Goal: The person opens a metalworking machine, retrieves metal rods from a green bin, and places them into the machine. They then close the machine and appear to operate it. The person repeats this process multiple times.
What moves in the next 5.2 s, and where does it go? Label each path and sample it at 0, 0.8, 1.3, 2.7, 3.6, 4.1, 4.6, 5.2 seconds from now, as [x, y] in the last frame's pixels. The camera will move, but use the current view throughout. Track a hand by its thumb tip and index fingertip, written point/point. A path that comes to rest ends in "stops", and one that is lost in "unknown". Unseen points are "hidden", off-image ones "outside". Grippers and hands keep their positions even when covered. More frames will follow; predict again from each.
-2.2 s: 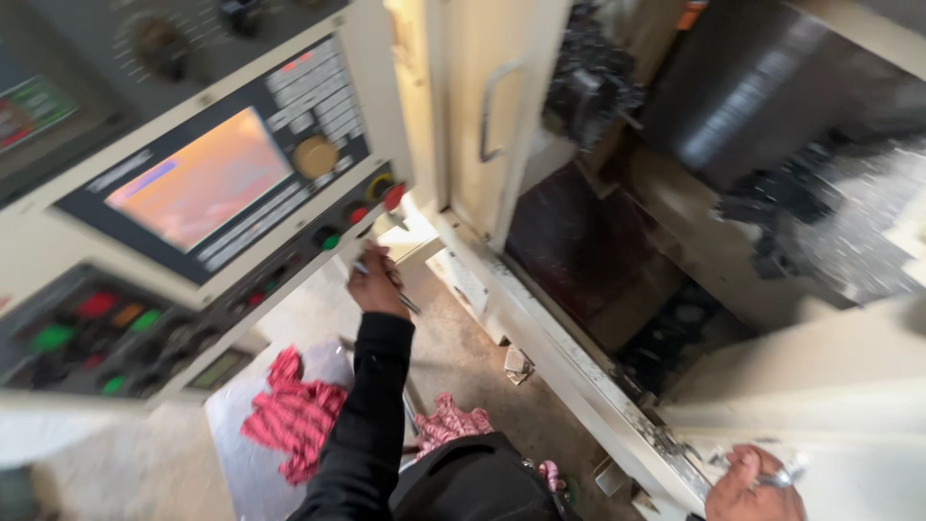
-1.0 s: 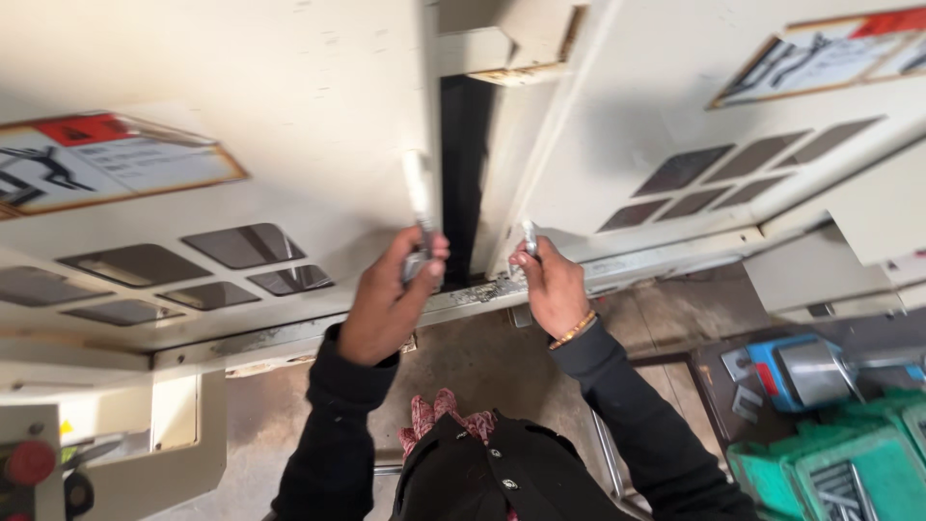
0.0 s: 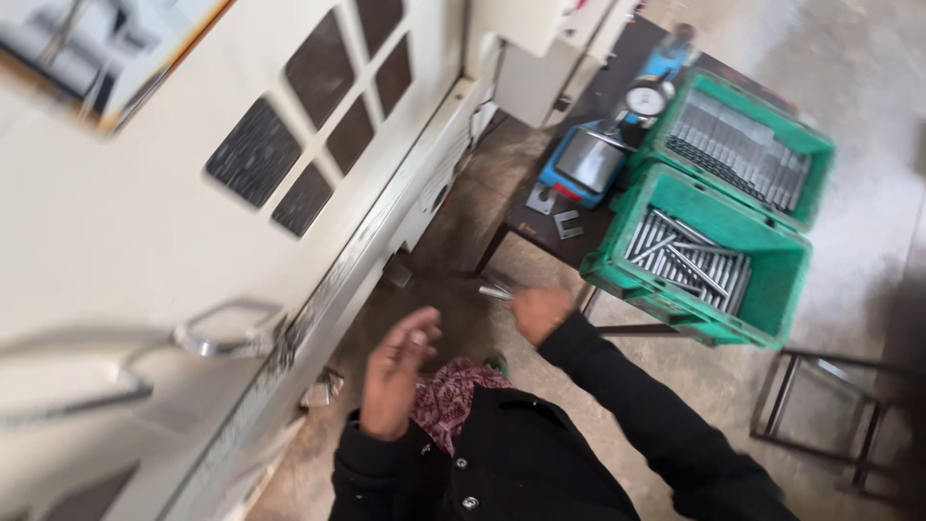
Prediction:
machined steel rod: [502, 294] [527, 276] [544, 264] [608, 178] [621, 157] [620, 156] [599, 182] [605, 172]
machined steel rod: hidden hidden [520, 253] [495, 243] [492, 244] [490, 245] [485, 240] [472, 238]
left hand: [418, 335]/[428, 311] [507, 318]/[519, 323] [533, 223]/[547, 241] [500, 233]/[515, 239] [498, 234]/[515, 240] [495, 234]/[512, 240] [489, 230]/[506, 234] [476, 227]/[491, 230]
right hand: [498, 298]/[511, 298] [636, 258]/[666, 272] [558, 253]/[557, 225] [587, 184]/[597, 178] [597, 169]/[605, 164] [595, 166]/[608, 161] [595, 185]/[606, 184] [594, 173]/[605, 168]

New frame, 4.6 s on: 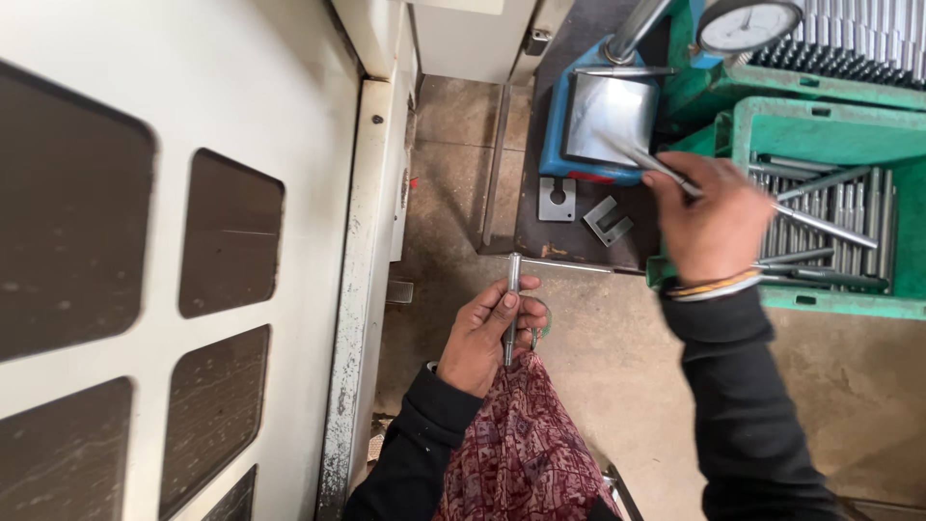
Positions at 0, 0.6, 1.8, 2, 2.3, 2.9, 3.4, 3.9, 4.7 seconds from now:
machined steel rod: [654, 165] [648, 135] [657, 92] [658, 90] [657, 88] [652, 93] [477, 319] [470, 335] [448, 331]
machined steel rod: [511, 310] [491, 313] [484, 334] [485, 335] [487, 333] [478, 329] [498, 319] [654, 134] [664, 103]
left hand: [512, 296]/[534, 285] [491, 297]/[512, 286] [482, 320]/[505, 307] [484, 321]/[506, 308] [485, 319]/[507, 306] [474, 312]/[496, 298] [486, 302]/[498, 287] [477, 322]/[491, 305] [456, 319]/[468, 304]
right hand: [649, 172]/[667, 165] [629, 140]/[646, 128] [629, 110]/[640, 102] [632, 112]/[641, 101] [628, 108]/[640, 103] [615, 111]/[626, 109] [502, 324]/[503, 314] [634, 144]/[641, 134] [629, 126]/[637, 116]

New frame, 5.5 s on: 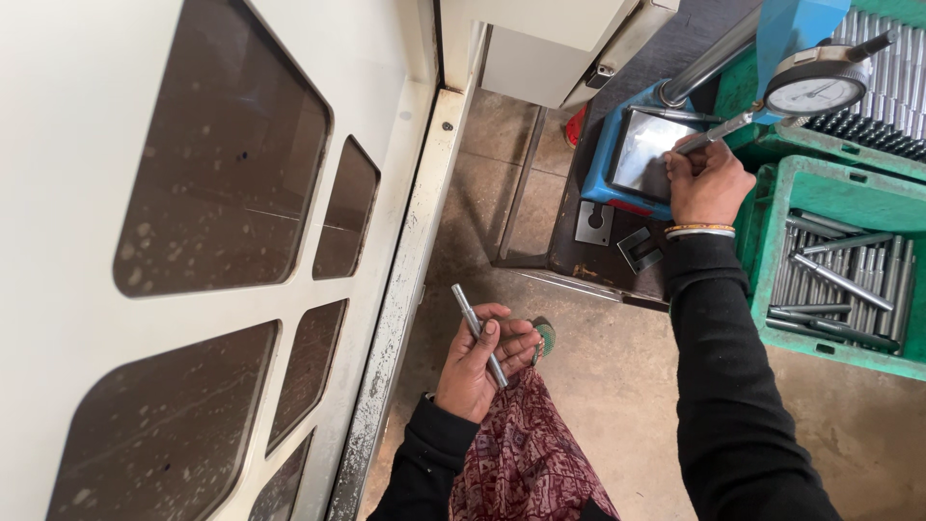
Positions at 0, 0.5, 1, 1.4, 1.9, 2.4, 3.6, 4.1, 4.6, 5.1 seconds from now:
machined steel rod: [480, 336] [483, 332] [505, 323] [565, 314] [696, 178] [693, 176] [705, 139] [693, 158] [696, 165] [705, 139]
machined steel rod: [709, 136] [708, 142] [498, 339] [508, 348] [503, 364] [492, 371] [486, 373] stops
left hand: [490, 325]/[502, 315] [489, 321]/[503, 313] [502, 313]/[520, 301] [506, 314]/[526, 306] [503, 331]/[522, 319] [491, 338]/[510, 331] [485, 340]/[504, 335] stops
right hand: [671, 155]/[681, 148] [675, 150]/[681, 144] [517, 353]/[523, 337] [569, 330]/[569, 307] [683, 180]/[692, 175] [664, 184]/[678, 178] [671, 153]/[684, 148] [662, 168]/[674, 166] [665, 175]/[672, 171] [668, 153]/[676, 152]

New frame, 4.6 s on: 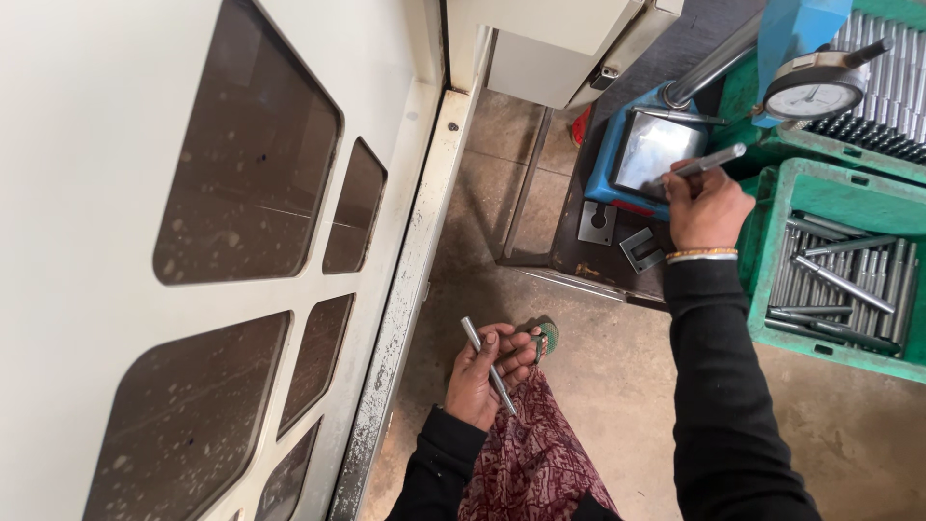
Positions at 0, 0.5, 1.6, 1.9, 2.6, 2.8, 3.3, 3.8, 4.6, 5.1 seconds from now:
machined steel rod: [700, 165] [710, 139] [721, 253] [576, 366] [765, 359] [760, 363] [690, 274] [616, 398] outside [688, 438]
machined steel rod: [488, 366] [483, 366] [493, 382] [511, 398] [750, 353] [745, 355] [666, 287] [609, 431] outside [692, 482]
steel gauge plate with keyhole slot: [596, 223] [596, 223] [596, 223] [596, 223] [596, 223] [594, 217] [576, 309] [624, 467] outside [706, 486]
left hand: [488, 334]/[506, 331] [482, 335]/[501, 331] [483, 351]/[506, 343] [507, 374]/[528, 356] [582, 267]/[533, 256] [589, 216]/[523, 227] [541, 299]/[548, 292] [557, 404]/[582, 395] [629, 485]/[656, 481] [614, 422]/[629, 409]
right hand: [669, 175]/[676, 171] [673, 153]/[681, 152] [709, 251]/[691, 243] [575, 389]/[566, 378] [748, 352]/[735, 350] [749, 361]/[728, 359] [696, 294]/[681, 292] [630, 426]/[625, 419] outside [717, 504]/[679, 470]

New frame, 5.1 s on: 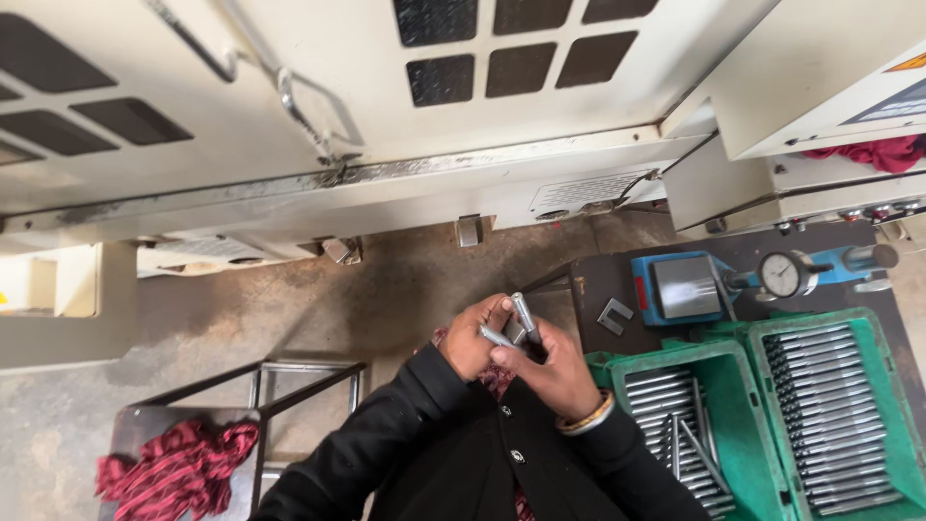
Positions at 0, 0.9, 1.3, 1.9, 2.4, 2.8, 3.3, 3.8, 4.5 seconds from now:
machined steel rod: [528, 323] [545, 292] [553, 295] [628, 354] [644, 416] [818, 482] [823, 497] [834, 480] [852, 510]
machined steel rod: [502, 340] [524, 306] [532, 294] [613, 357] [638, 405] [808, 470] [820, 486] [829, 471] [847, 500]
steel gauge plate with keyhole slot: [512, 329] [529, 292] [521, 305] [523, 310] [516, 310] [484, 309] [531, 311] [606, 287] [609, 284]
left hand: [504, 300]/[510, 321] [516, 272]/[525, 295] [512, 275]/[528, 294] [498, 292]/[508, 304] [489, 287]/[497, 309] [461, 290]/[467, 310] [499, 300]/[509, 305] [573, 285]/[579, 279] [470, 304]/[480, 301]
right hand: [499, 353]/[502, 337] [524, 314]/[532, 305] [541, 312]/[544, 287] [598, 367]/[604, 367] [652, 400]/[644, 392] [810, 474]/[809, 465] [826, 476]/[854, 477] [825, 465]/[868, 481] [619, 435]/[629, 435]

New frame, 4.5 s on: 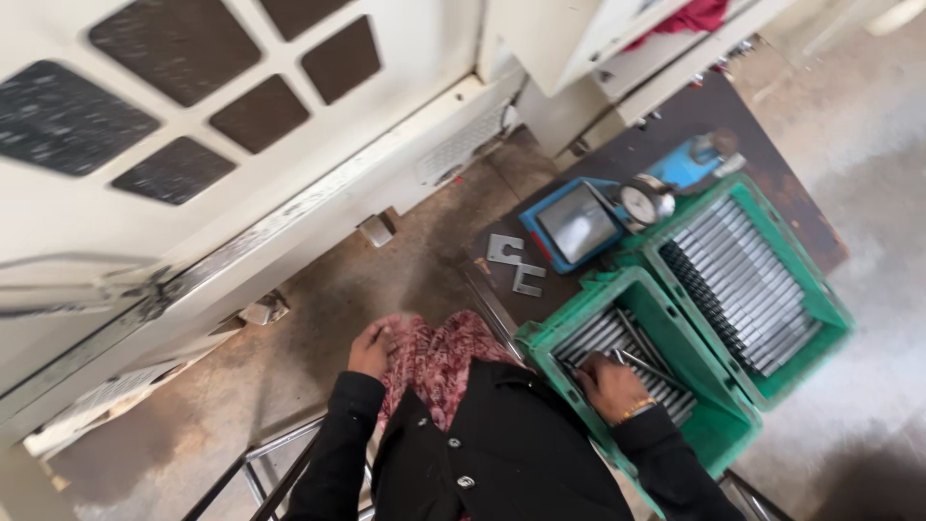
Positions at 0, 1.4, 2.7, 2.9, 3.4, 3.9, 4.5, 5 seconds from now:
left hand: [390, 322]/[400, 312] [300, 484]/outside outside outside outside outside outside outside
right hand: [578, 374]/[586, 368] [557, 318]/[558, 350] outside outside outside outside outside outside

